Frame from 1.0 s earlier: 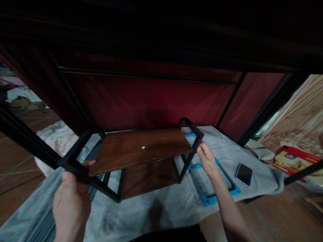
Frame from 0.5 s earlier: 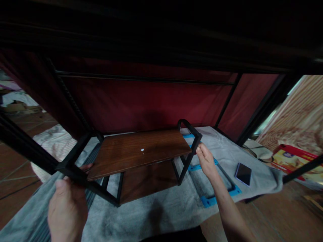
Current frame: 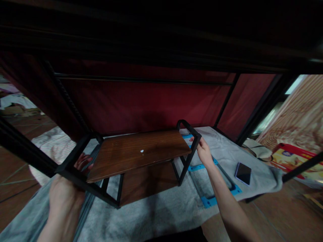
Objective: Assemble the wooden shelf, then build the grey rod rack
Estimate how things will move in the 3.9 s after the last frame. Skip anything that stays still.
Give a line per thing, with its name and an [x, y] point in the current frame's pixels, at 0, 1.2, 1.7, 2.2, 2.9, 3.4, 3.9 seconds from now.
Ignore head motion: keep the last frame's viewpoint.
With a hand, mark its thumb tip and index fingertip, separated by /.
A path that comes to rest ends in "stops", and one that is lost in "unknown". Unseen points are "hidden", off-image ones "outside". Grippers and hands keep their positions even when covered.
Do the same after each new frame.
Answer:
left hand: [83, 159]/[83, 157] [98, 144]/[100, 144] [102, 155]/[101, 154] [104, 190]/[103, 189] [111, 211]/[111, 209] [112, 213]/[112, 210] [116, 210]/[115, 208]

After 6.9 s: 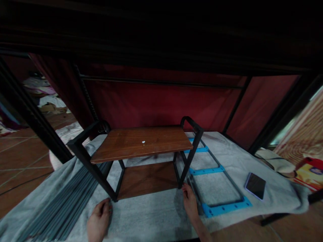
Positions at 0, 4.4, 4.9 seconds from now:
right hand: [184, 190]/[182, 186] [210, 139]/[207, 129] [208, 147]/[206, 138]

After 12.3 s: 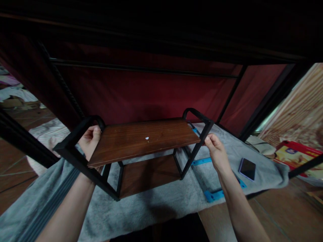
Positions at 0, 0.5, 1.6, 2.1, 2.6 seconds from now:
left hand: [100, 129]/[100, 130] [99, 130]/[97, 130] [76, 131]/[78, 130] [80, 150]/[77, 149] [89, 173]/[89, 173]
right hand: [206, 138]/[205, 143] [205, 139]/[204, 143] [206, 136]/[204, 143] [202, 134]/[199, 139] [195, 141]/[194, 144]

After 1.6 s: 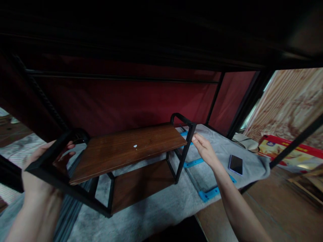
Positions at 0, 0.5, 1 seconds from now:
left hand: [59, 146]/[61, 145] [64, 166]/[61, 165] [75, 190]/[74, 191]
right hand: [192, 139]/[192, 145] [189, 137]/[188, 141] [184, 144]/[185, 147]

